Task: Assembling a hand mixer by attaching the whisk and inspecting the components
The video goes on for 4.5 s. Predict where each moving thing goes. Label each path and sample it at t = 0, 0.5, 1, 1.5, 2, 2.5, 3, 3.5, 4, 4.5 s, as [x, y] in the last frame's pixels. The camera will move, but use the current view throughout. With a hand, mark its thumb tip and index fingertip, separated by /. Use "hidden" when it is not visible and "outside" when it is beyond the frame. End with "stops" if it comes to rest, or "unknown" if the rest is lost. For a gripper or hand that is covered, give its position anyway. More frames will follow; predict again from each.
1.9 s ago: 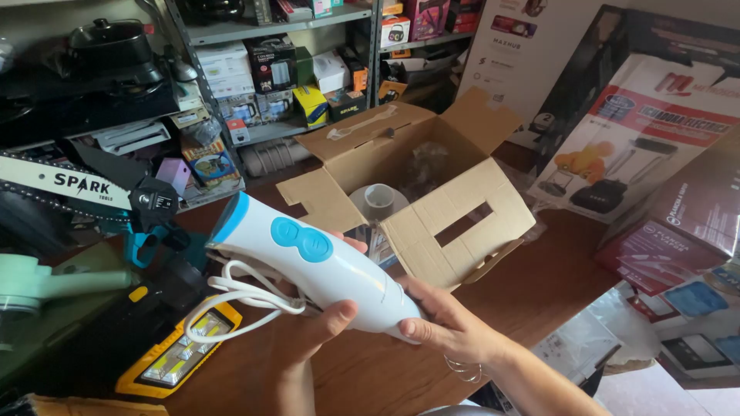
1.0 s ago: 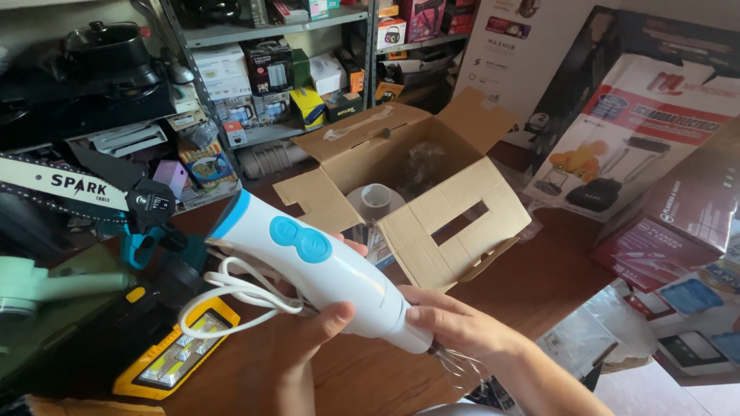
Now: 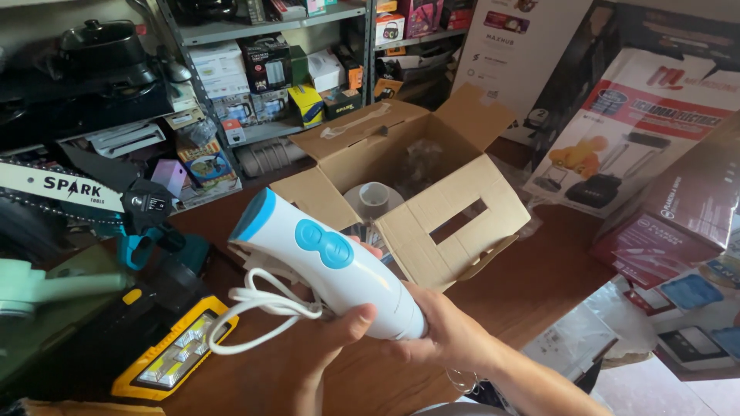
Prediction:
white and blue hand mixer body with cord: [331, 266] [316, 277] [255, 276] [182, 285] [352, 319] [392, 350] [375, 364] [356, 372] [338, 360] [323, 379]
wire whisk attachment with white base: [439, 352] [437, 350] [417, 343] [410, 306] [549, 267] [464, 198] [428, 205] [366, 259] [358, 260] [332, 283]
left hand: [372, 309]/[367, 257] [353, 328]/[344, 247] [288, 325]/[285, 241] [198, 320]/[207, 245] [379, 368]/[334, 261] [333, 345]/[346, 340] unknown
right hand: [384, 348]/[380, 307] [386, 368]/[391, 320] [425, 362]/[389, 347] [577, 300]/[445, 296] [478, 327]/[429, 257] [434, 298]/[390, 275] [408, 295]/[384, 280] [360, 358]/[356, 332] [351, 324]/[323, 306] [335, 353]/[300, 314]

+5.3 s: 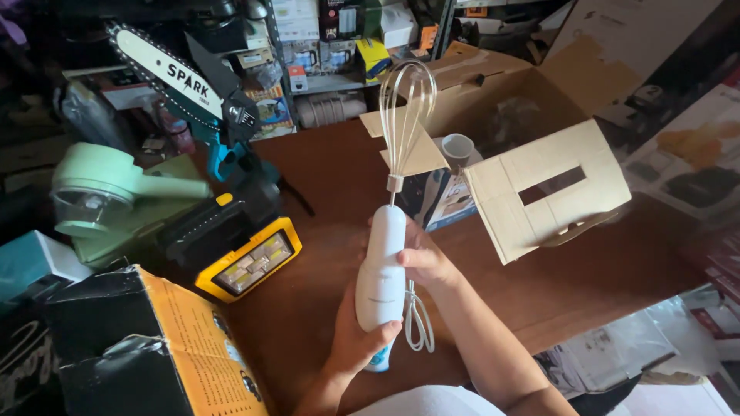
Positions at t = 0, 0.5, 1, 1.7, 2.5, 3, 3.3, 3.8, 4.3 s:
right hand: [401, 259]/[370, 223] [402, 259]/[378, 224] [395, 263]/[380, 215] [395, 247]/[360, 219] [391, 257]/[364, 223] [403, 243]/[364, 226] [399, 250]/[367, 230] stops

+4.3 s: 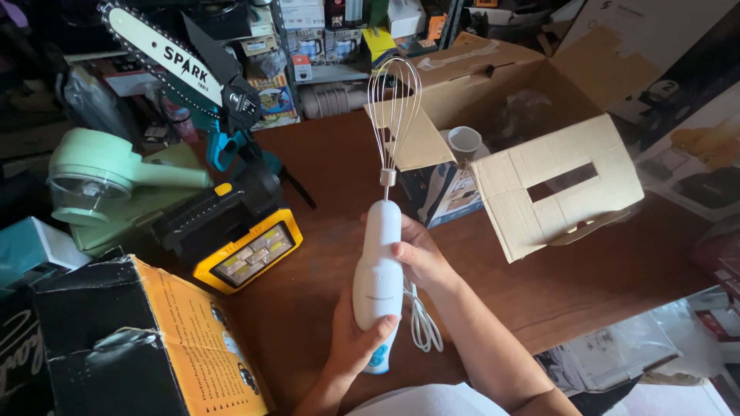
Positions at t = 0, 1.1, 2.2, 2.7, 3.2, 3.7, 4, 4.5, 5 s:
white and blue hand mixer body with cord: [377, 303] [379, 304] [358, 293] [356, 287] [360, 288] [357, 290] [360, 289] [369, 301] [368, 300]
wire whisk attachment with white base: [387, 181] [394, 183] [424, 207] [420, 196] [420, 192] [380, 187] [371, 175] [375, 176] [380, 173]
left hand: [391, 317]/[376, 281] [395, 319]/[380, 284] [377, 288]/[341, 267] [370, 286]/[336, 263] [379, 297]/[341, 262] [383, 302]/[341, 261] [386, 301]/[345, 257] [385, 311]/[370, 268] [383, 305]/[367, 264]
right hand: [395, 248]/[365, 219] [405, 243]/[371, 216] [405, 258]/[367, 235] [393, 252]/[373, 219] [393, 254]/[377, 215] [368, 255]/[357, 217] [403, 235]/[362, 207] [399, 229]/[351, 203] [382, 235]/[364, 209]

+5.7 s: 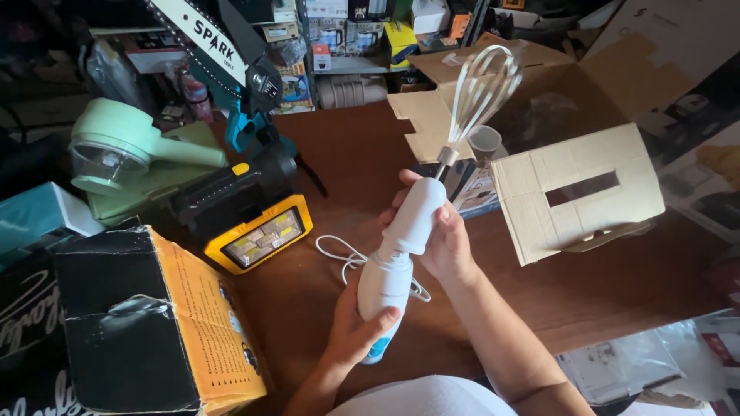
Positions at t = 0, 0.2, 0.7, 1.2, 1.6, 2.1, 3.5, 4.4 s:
white and blue hand mixer body with cord: [383, 298] [388, 301] [386, 304] [387, 303] [384, 309] [386, 316] [418, 198] [422, 179]
wire whisk attachment with white base: [445, 159] [438, 159] [421, 173] [411, 171] [406, 162] [402, 163] [520, 39] [544, 32]
left hand: [395, 309]/[390, 270] [398, 312]/[398, 279] [397, 311]/[397, 278] [396, 307]/[397, 280] [383, 301]/[397, 286] [375, 302]/[396, 293] [446, 220]/[409, 157] [448, 199]/[406, 134]
right hand: [441, 210]/[404, 174] [439, 211]/[401, 174] [427, 223]/[384, 191] [424, 217]/[383, 189] [418, 210]/[390, 186] [418, 216]/[384, 187] [484, 147]/[441, 90] [496, 122]/[449, 89]

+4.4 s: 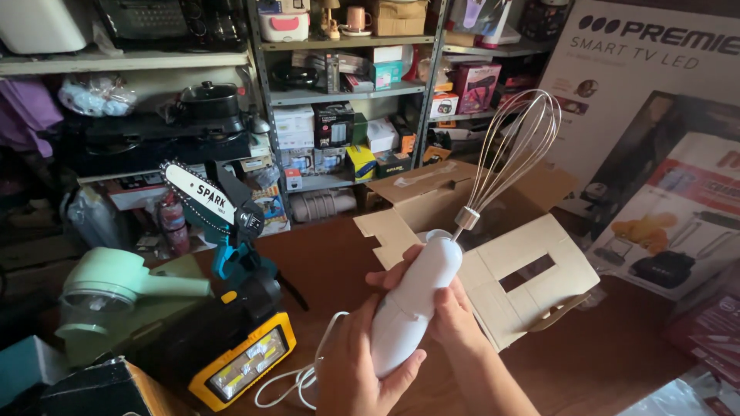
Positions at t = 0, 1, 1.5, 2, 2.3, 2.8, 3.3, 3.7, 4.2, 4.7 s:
white and blue hand mixer body with cord: [397, 335] [405, 361] [369, 370] [367, 379] [386, 375] [398, 364] [380, 340] [382, 336] [375, 339] [332, 341]
wire whisk attachment with white base: [465, 222] [439, 211] [407, 211] [409, 224] [417, 221] [435, 219] [451, 225] [479, 224] [468, 223] [493, 260]
left hand: [422, 350]/[377, 296] [400, 354]/[412, 332] [338, 349]/[411, 351] [346, 400]/outside [360, 364]/[420, 394] [414, 380]/[389, 314] [402, 350]/[361, 296] [396, 341]/[362, 295] [374, 339]/[357, 293] [361, 322]/[359, 298]
right hand: [445, 294]/[406, 260] [447, 280]/[394, 264] [421, 280]/[370, 248] [403, 326]/[373, 277] [412, 306]/[377, 293] [433, 291]/[392, 280] [422, 299]/[391, 261] [437, 296]/[410, 253] [429, 296]/[404, 258] [428, 327]/[414, 271]

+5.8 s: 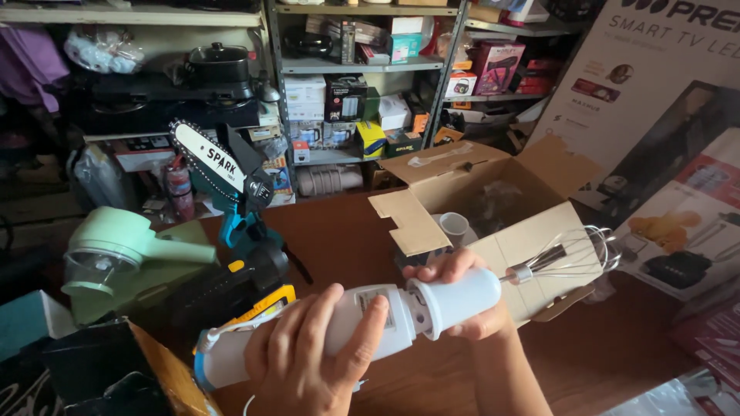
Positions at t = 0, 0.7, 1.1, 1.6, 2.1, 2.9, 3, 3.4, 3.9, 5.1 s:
white and blue hand mixer body with cord: [318, 333] [306, 333] [308, 334] [308, 326] [304, 326] [311, 325] [312, 325] [315, 325] [300, 328] [298, 336]
wire whisk attachment with white base: [511, 276] [513, 296] [495, 258] [480, 243] [472, 246] [472, 258] [477, 256] [493, 256] [521, 291] [513, 299]
left hand: [359, 311]/[378, 300] [358, 310]/[377, 301] [347, 311]/[367, 299] [341, 309]/[356, 291] [339, 305]/[354, 289] [345, 306]/[357, 289] [348, 306]/[358, 290] [346, 307]/[361, 290] [327, 309]/[346, 294] [344, 314]/[365, 302]
right hand: [453, 332]/[451, 285] [441, 336]/[441, 292] [463, 317]/[449, 260] [500, 259]/[454, 233] [496, 256]/[446, 233] [516, 243]/[453, 262] [514, 240]/[456, 265] [524, 242]/[467, 261] [478, 340]/[483, 294] [445, 346]/[441, 294]

